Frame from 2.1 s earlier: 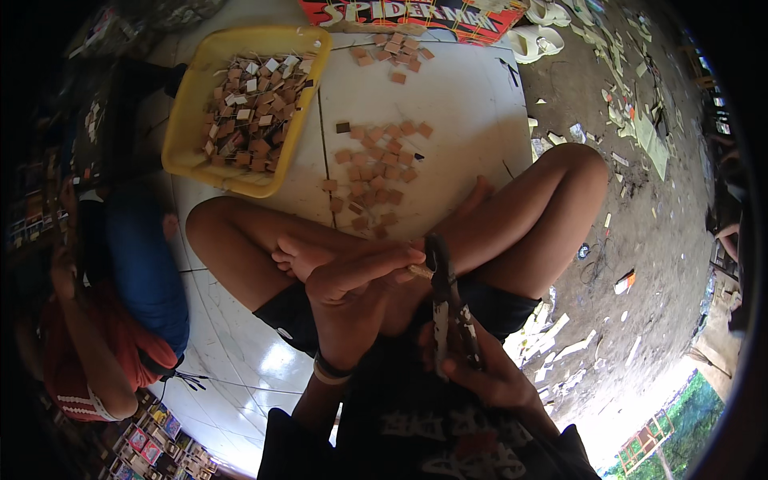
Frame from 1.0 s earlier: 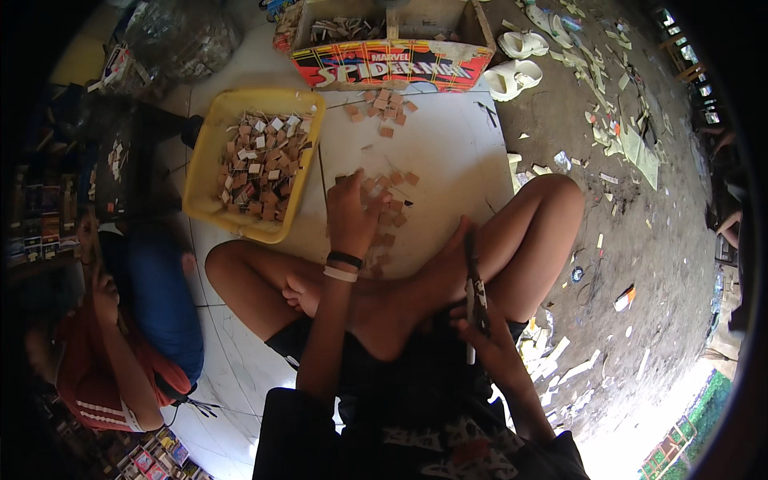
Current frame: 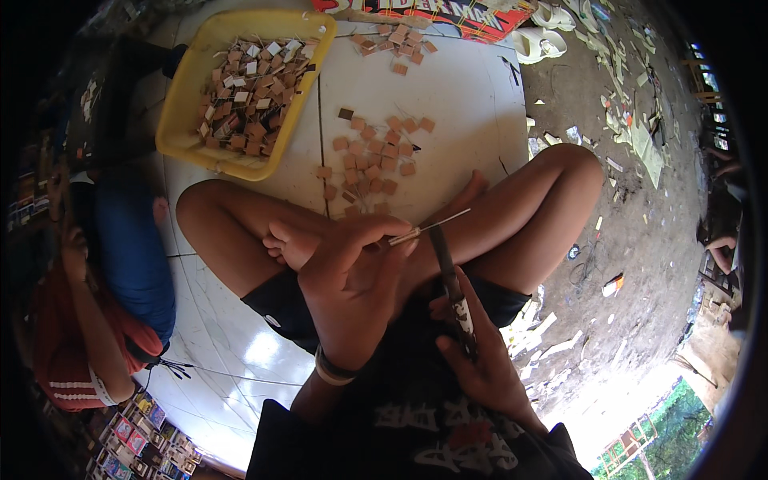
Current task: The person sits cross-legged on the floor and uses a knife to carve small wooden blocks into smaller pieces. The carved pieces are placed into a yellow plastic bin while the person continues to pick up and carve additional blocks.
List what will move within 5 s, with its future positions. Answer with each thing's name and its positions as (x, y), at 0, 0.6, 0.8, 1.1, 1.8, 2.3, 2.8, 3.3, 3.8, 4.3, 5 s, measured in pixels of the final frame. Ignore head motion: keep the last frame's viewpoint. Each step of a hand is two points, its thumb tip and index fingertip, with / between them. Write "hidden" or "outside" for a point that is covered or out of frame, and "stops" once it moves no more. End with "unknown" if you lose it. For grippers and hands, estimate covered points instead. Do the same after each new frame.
metal pliers with worn handles: (455, 294) (454, 299) (455, 299) (438, 281) (453, 304) (432, 301) (429, 298) (451, 293) (448, 297) (444, 291) (438, 305)
small wooden square with wire: (404, 238) (400, 248) (403, 250) (411, 247) (367, 240) (386, 247) (396, 258) (359, 238) (371, 240) (383, 231) (389, 230)
left hand: (404, 243)/(399, 227) (398, 250)/(394, 233) (410, 255)/(397, 231) (409, 251)/(398, 232) (374, 251)/(364, 221) (392, 258)/(380, 230) (392, 262)/(389, 245) (370, 252)/(357, 219) (382, 255)/(372, 222) (388, 237)/(380, 205) (404, 248)/(407, 207)
right hand: (438, 341)/(459, 271) (439, 349)/(456, 282) (436, 357)/(444, 294) (438, 323)/(453, 264) (446, 341)/(462, 278) (431, 346)/(448, 280) (439, 336)/(450, 276) (445, 333)/(459, 265) (443, 341)/(451, 274) (440, 335)/(451, 274) (445, 368)/(424, 345)

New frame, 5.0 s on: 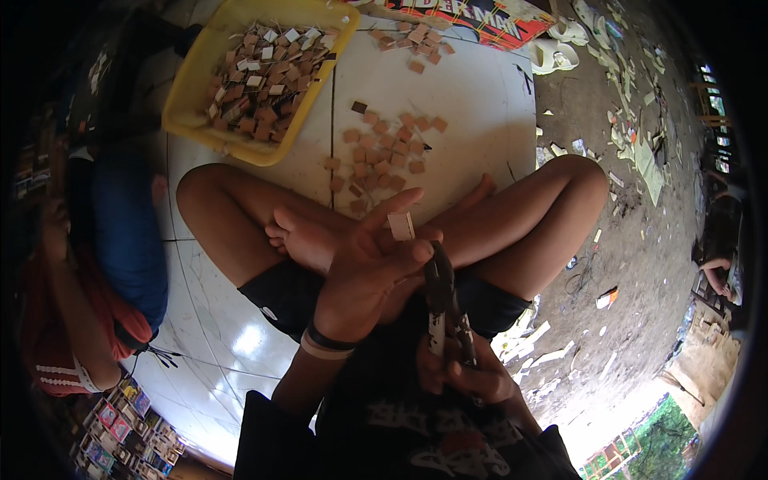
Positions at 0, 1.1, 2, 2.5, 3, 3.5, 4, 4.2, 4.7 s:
metal pliers with worn handles: (444, 305) (463, 301) (453, 296) (485, 243) (418, 113) (422, 111) (418, 113) (420, 115) (425, 119)
small wooden square with wire: (401, 226) (441, 250) (431, 248) (396, 144) hidden hidden hidden hidden hidden
left hand: (416, 245)/(419, 204) (441, 267)/(445, 237) (427, 261)/(435, 240) (402, 147)/(400, 129) (390, 85)/(387, 81) stops
right hand: (448, 369)/(427, 345) (469, 361)/(451, 305) (434, 346)/(429, 324) (466, 281)/(477, 237) (431, 153)/(422, 94) (429, 155)/(427, 95) (424, 150)/(424, 94) (428, 152)/(425, 98) (430, 161)/(433, 106)

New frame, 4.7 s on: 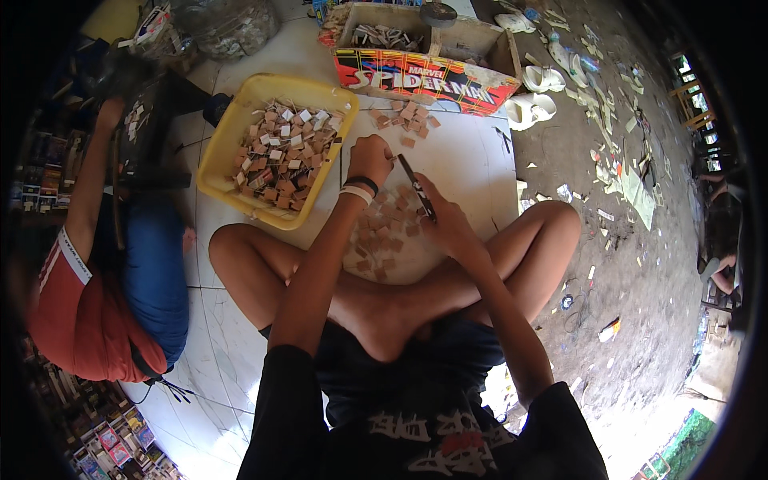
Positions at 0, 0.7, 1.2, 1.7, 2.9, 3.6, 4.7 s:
metal pliers with worn handles: (418, 187) (475, 270) (447, 277) (437, 292) (416, 293) (432, 297) (426, 320)
small wooden square with wire: hidden hidden (383, 216) (392, 245) (386, 255) (373, 240) (388, 250)
left hand: (392, 160)/(387, 158) (364, 193)/(368, 187) (384, 223)/(388, 207) (390, 251)/(399, 234) (390, 254)/(389, 235) (371, 243)/(379, 240) (402, 261)/(403, 235)
right hand: (423, 223)/(423, 175) (466, 300)/(459, 274) (439, 314)/(452, 268) (435, 336)/(444, 282) (424, 336)/(424, 282) (439, 335)/(439, 283) (421, 368)/(421, 308)

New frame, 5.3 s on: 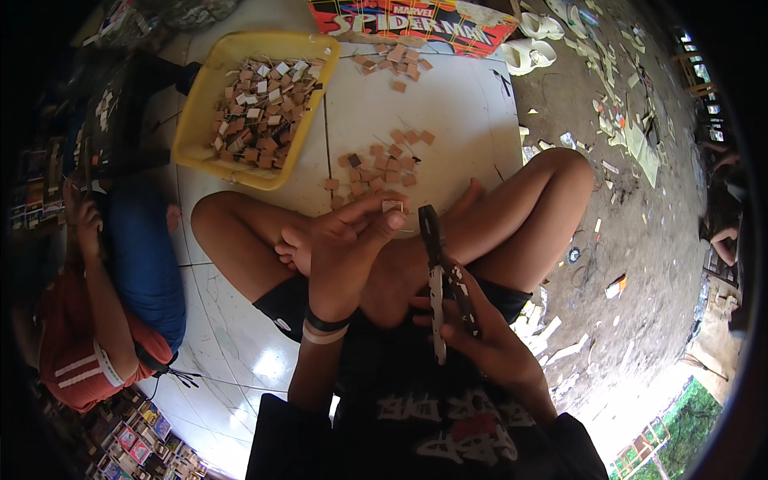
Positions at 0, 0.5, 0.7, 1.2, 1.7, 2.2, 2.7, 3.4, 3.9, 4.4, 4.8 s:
metal pliers with worn handles: (442, 274) (438, 279) (438, 280) (455, 283) (498, 244) (479, 250) (453, 243) (446, 257) (429, 265) (455, 266) (451, 264)
small wooden square with wire: (392, 208) (405, 221) (404, 223) hidden hidden hidden hidden hidden hidden hidden hidden
small wooden square with wire: hidden hidden hidden hidden hidden hidden (386, 187) (403, 209) (400, 194) hidden hidden
left hand: (398, 218)/(397, 198) (409, 234)/(413, 211) (410, 238)/(413, 214) (437, 254)/(444, 235) (419, 168)/(410, 155) (359, 170)/(355, 156) (395, 196)/(385, 180) (405, 215)/(400, 203) (399, 209)/(392, 182) (290, 155)/(272, 143) (367, 196)/(365, 182)
right hand: (441, 328)/(444, 266) (441, 337)/(438, 273) (441, 336)/(438, 278) (438, 306)/(434, 324) (492, 263)/(478, 253) (473, 272)/(460, 259) (445, 286)/(447, 255) (439, 303)/(449, 257) (420, 304)/(416, 275) (442, 300)/(442, 270) (441, 302)/(441, 270)

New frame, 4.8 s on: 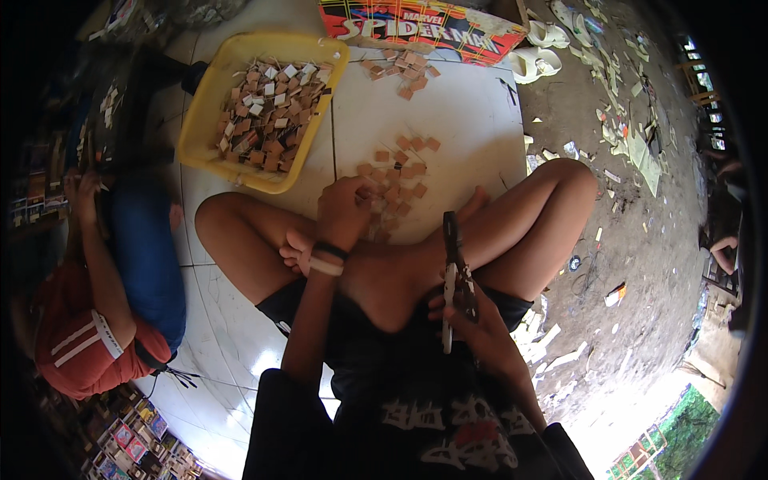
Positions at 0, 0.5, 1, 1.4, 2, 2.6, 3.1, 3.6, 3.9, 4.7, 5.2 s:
metal pliers with worn handles: (455, 271) (442, 270) (444, 269) (441, 272) (440, 272) (435, 262) (462, 265) (446, 284) stops
small wooden square with wire: hidden (402, 209) (408, 215) (403, 218) (400, 222) (407, 229) (380, 209) (398, 221) (395, 228) (393, 228) (387, 226)
left hand: (372, 201)/(370, 187) (400, 216)/(390, 202) (404, 223)/(394, 210) (399, 224)/(388, 210) (395, 226)/(384, 213) (408, 230)/(408, 215) (382, 221)/(371, 194) (400, 231)/(390, 207) (396, 237)/(390, 214) (412, 240)/(404, 224) (403, 241)/(395, 224)
right hand: (444, 309)/(445, 277) (434, 315)/(438, 277) (435, 313)/(444, 268) (430, 315)/(439, 272) (428, 315)/(438, 270) (444, 299)/(450, 251) (460, 298)/(471, 246) (439, 317)/(448, 273) (438, 322)/(447, 278) (439, 318)/(448, 271) (435, 319)/(447, 271)

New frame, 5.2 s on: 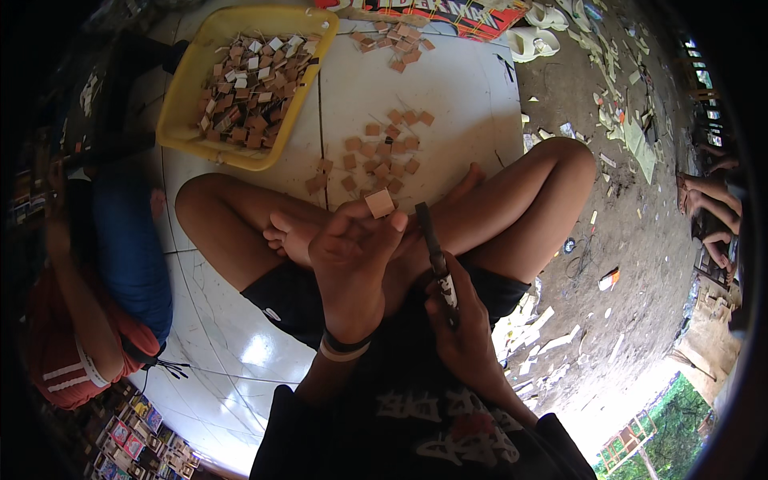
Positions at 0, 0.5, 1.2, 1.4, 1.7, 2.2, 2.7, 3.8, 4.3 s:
metal pliers with worn handles: (439, 266) (438, 271) (444, 269) (441, 272) (442, 271) (456, 267) (478, 252) (444, 249) (447, 248)
small wooden square with wire: (379, 203) (374, 208) (394, 208) (406, 215) (411, 217) (435, 227) hidden hidden hidden
left hand: (397, 220)/(388, 201) (410, 219)/(409, 192) (396, 219)/(396, 196) (408, 230)/(409, 202) (410, 232)/(414, 208) (429, 232)/(433, 217) (355, 136)/(352, 128) (400, 201)/(398, 186) (399, 202)/(398, 187)
right hand: (431, 303)/(443, 252) (429, 316)/(427, 280) (432, 316)/(429, 280) (435, 331)/(426, 291) (436, 330)/(426, 297) (439, 300)/(443, 274) (457, 284)/(462, 251) (432, 296)/(438, 249) (436, 293)/(444, 247)

